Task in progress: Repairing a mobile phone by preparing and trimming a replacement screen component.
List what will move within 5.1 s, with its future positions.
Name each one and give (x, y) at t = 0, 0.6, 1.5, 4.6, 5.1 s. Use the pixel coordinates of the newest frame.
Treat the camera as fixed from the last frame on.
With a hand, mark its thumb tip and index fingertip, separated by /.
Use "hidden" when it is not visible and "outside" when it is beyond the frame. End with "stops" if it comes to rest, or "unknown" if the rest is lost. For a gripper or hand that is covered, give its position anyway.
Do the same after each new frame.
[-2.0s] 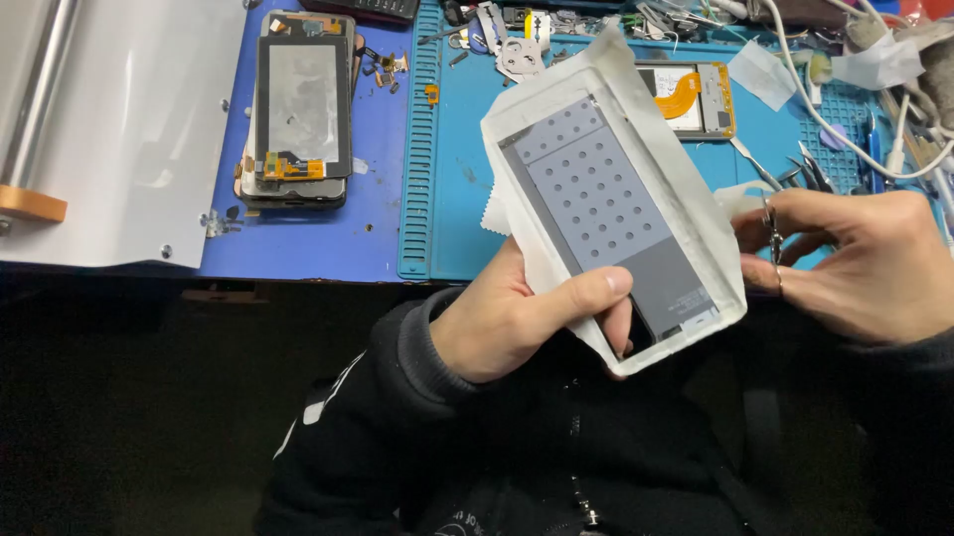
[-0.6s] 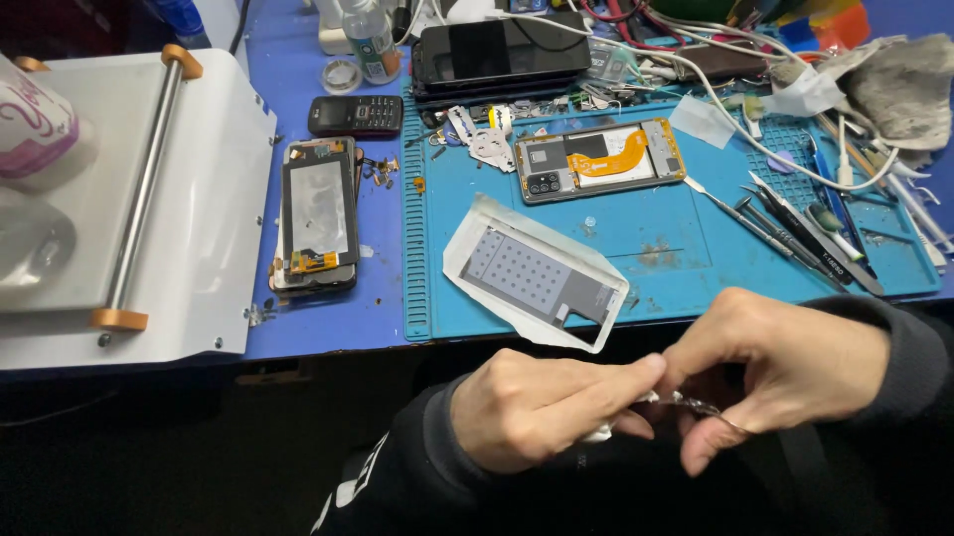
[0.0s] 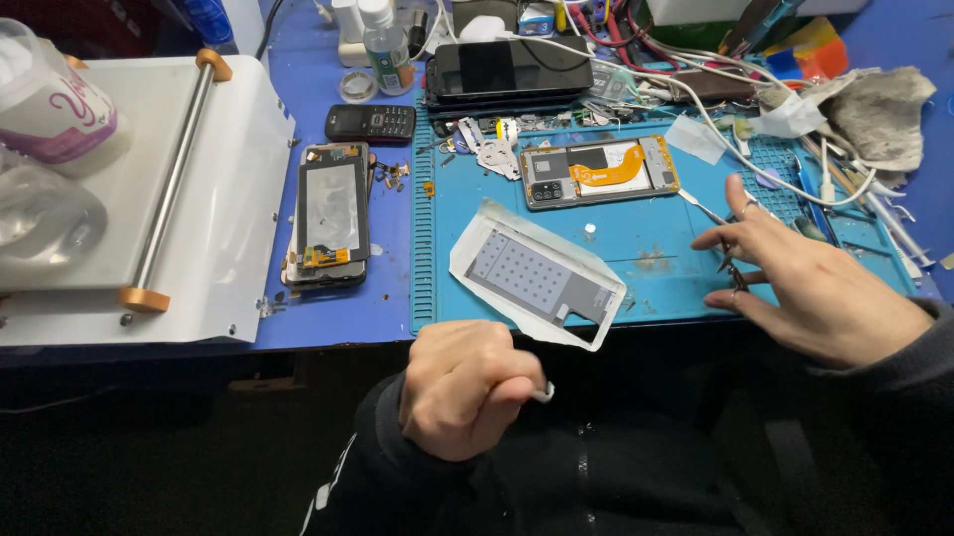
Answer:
phone back cover edged with masking tape: (537, 278) (537, 278) (537, 278) (537, 278) (463, 334)
small metal scissors: (730, 265) (682, 262) (664, 288) stops
crumpled scrap of masking tape: (543, 393) (511, 420) hidden hidden hidden
left hand: (537, 379)/(528, 377) (515, 410)/(500, 405) (588, 356)/(609, 322) (508, 411)/(538, 413) (489, 383)/(538, 406)
right hand: (719, 307)/(731, 182) (695, 287)/(714, 238) (622, 360)/(607, 333) outside (845, 441)/(843, 431)

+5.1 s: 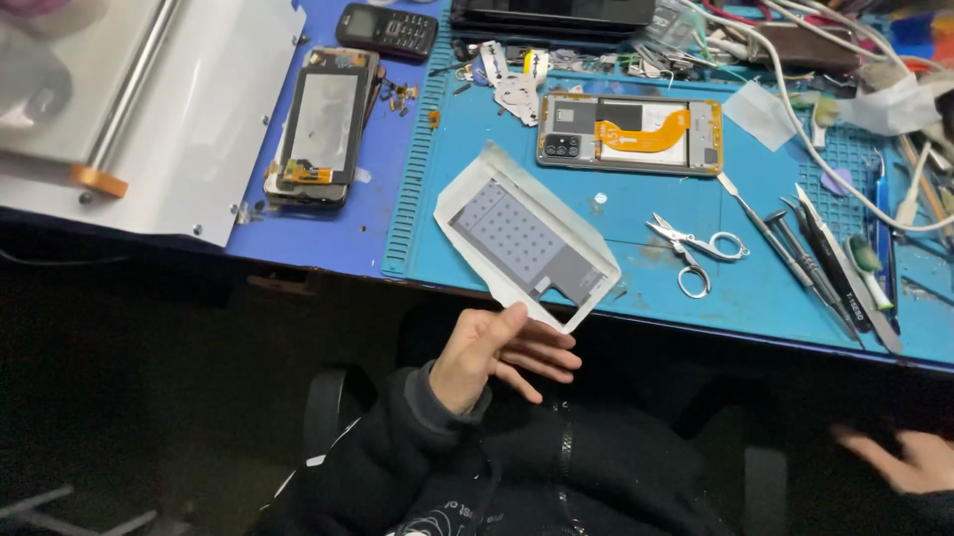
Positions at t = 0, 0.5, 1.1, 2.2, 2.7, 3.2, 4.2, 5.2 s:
phone back cover edged with masking tape: (526, 243) (554, 242) (599, 259) (537, 260) (540, 279) (543, 295) (548, 302) (547, 306)
small metal scissors: (695, 250) (695, 250) (695, 250) (733, 252) (708, 307) (713, 322) (703, 337) (707, 342)
left hand: (519, 305)/(561, 338) (557, 340)/(579, 347) (501, 237)/(543, 194) (516, 233)/(546, 202) (514, 244)/(548, 216) (521, 256)/(558, 224) (526, 264)/(565, 228) (527, 267)/(566, 225)
right hand: (852, 441)/(853, 431) (780, 378)/(769, 329) (659, 301)/(663, 263) (731, 272)/(718, 243) (673, 332)/(662, 298) (668, 353)/(669, 313) (651, 370)/(662, 315) (655, 377)/(674, 327)

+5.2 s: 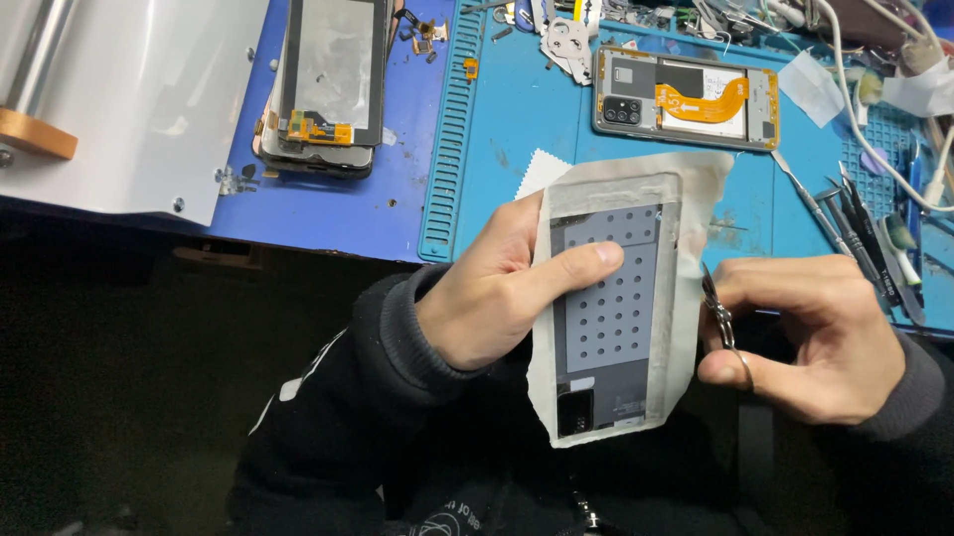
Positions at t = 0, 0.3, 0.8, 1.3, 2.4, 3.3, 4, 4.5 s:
phone back cover edged with masking tape: (617, 301) (616, 286) (620, 296) (626, 307) (631, 314) (638, 333) (629, 319) (635, 308)
small metal scissors: (721, 322) (721, 335) (751, 334) (740, 324) (729, 313) (744, 337) (772, 300) (745, 316)
left hand: (612, 256)/(647, 202) (605, 250)/(646, 198) (612, 260)/(647, 205) (622, 269)/(659, 217) (622, 271)/(662, 219) (633, 288)/(668, 247) (620, 273)/(655, 234) (633, 274)/(666, 217)
right hand: (707, 371)/(723, 315) (709, 376)/(718, 345) (747, 401)/(723, 350) (728, 382)/(731, 336) (702, 366)/(735, 310) (723, 383)/(716, 283) (744, 354)/(751, 288) (735, 369)/(738, 318)

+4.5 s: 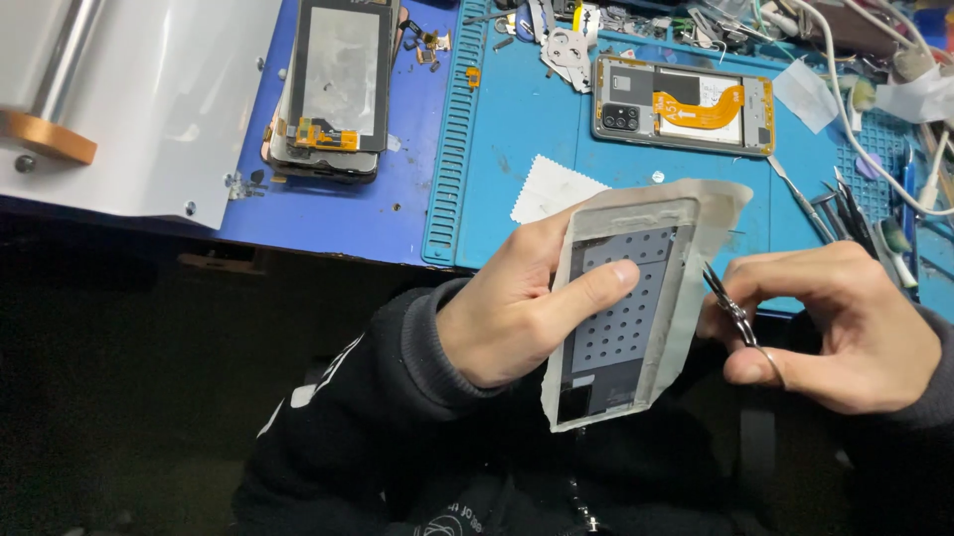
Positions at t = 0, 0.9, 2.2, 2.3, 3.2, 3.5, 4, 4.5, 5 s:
phone back cover edged with masking tape: (629, 307) (640, 322) (620, 298) (628, 301) (637, 339) (645, 342) (645, 339) (648, 338) (626, 337)
small metal scissors: (738, 316) (724, 302) (757, 324) (730, 309) (721, 305) (732, 306) (731, 300) (732, 296) (737, 306)
left hand: (627, 273)/(658, 218) (631, 276)/(671, 243) (621, 268)/(660, 208) (626, 273)/(663, 214) (636, 293)/(673, 259) (640, 298)/(682, 270) (640, 298)/(680, 276) (642, 299)/(684, 275) (634, 296)/(672, 264)
right hand: (729, 367)/(731, 318) (700, 347)/(718, 290) (751, 387)/(736, 336) (726, 365)/(719, 326) (701, 348)/(712, 283) (707, 350)/(714, 273) (707, 344)/(725, 275) (704, 336)/(724, 293) (718, 360)/(728, 303)

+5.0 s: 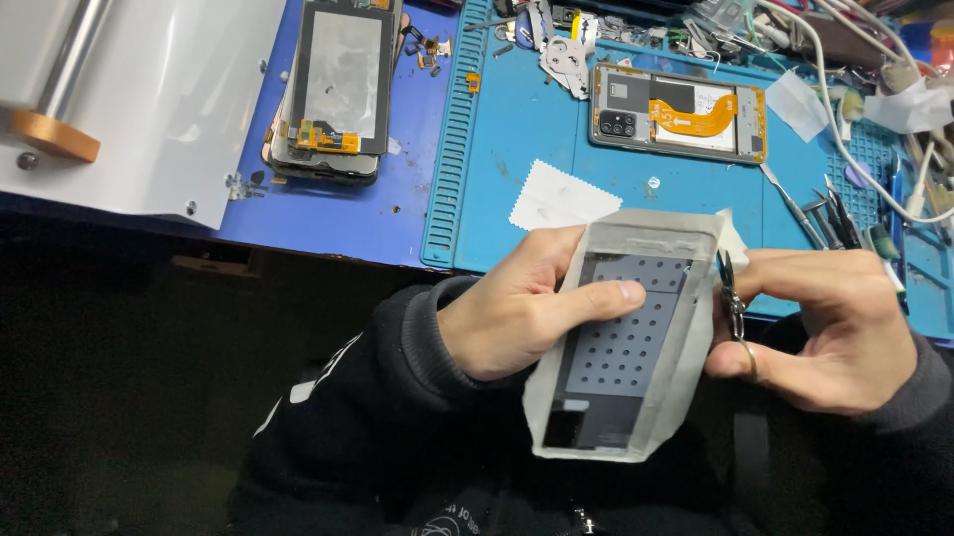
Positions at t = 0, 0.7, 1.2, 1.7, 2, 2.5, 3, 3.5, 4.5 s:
phone back cover edged with masking tape: (625, 337) (617, 327) (618, 311) (629, 330) (628, 341) (620, 350) (603, 369) (596, 374) (598, 383)
small metal scissors: (735, 307) (759, 273) (721, 293) (727, 287) (739, 300) (745, 311) (750, 340) stops
left hand: (633, 296)/(671, 264) (625, 282)/(660, 250) (627, 271)/(657, 240) (634, 289)/(663, 266) (635, 296)/(667, 273) (629, 299)/(662, 278) (630, 322)/(668, 303) (624, 323)/(659, 309) (634, 339)/(669, 328)
right hand: (715, 361)/(725, 303) (741, 300)/(757, 260) (707, 346)/(715, 314) (703, 336)/(706, 273) (724, 346)/(719, 280) (730, 362)/(740, 313) (750, 398)/(733, 340) (762, 398)/(753, 352) (777, 393)/(758, 347)

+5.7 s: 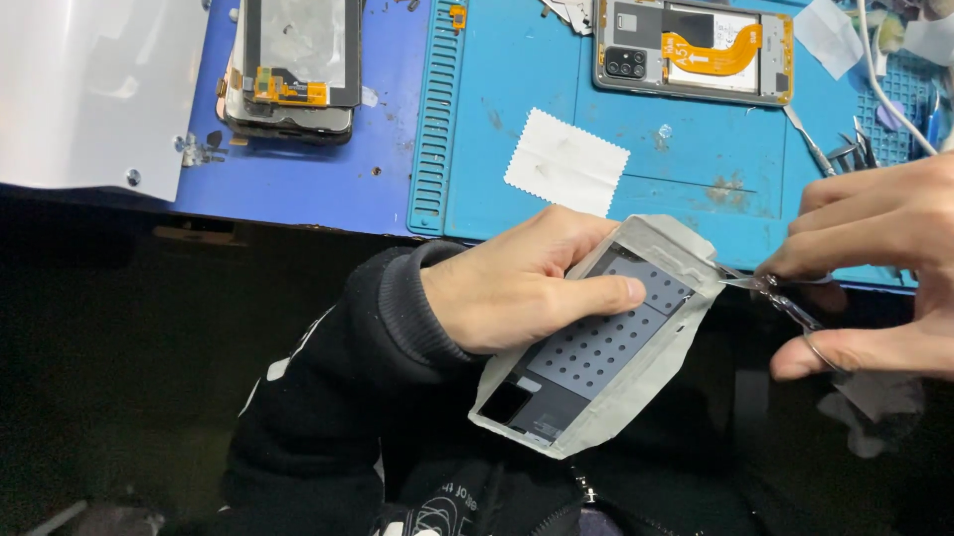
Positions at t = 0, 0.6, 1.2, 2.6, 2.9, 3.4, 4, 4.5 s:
phone back cover edged with masking tape: (598, 338) (605, 364) (605, 359) (605, 343) (606, 347) (605, 362) (614, 363) (613, 366)
small metal scissors: (775, 298) (760, 310) (752, 292) (809, 312) (771, 295) (744, 297) (749, 289) (747, 287)
left hand: (641, 296)/(676, 285) (652, 324)/(684, 314) (650, 316)/(685, 307) (651, 306)/(687, 294) (655, 307)/(670, 303) (661, 327)/(656, 339) (663, 325)/(684, 327) (663, 320)/(678, 326)
right hand: (787, 366)/(764, 292) (788, 373)/(755, 299) (772, 347)/(744, 287) (839, 366)/(812, 296) (800, 367)/(766, 292) (772, 367)/(738, 284) (765, 355)/(738, 264) (758, 350)/(738, 262)

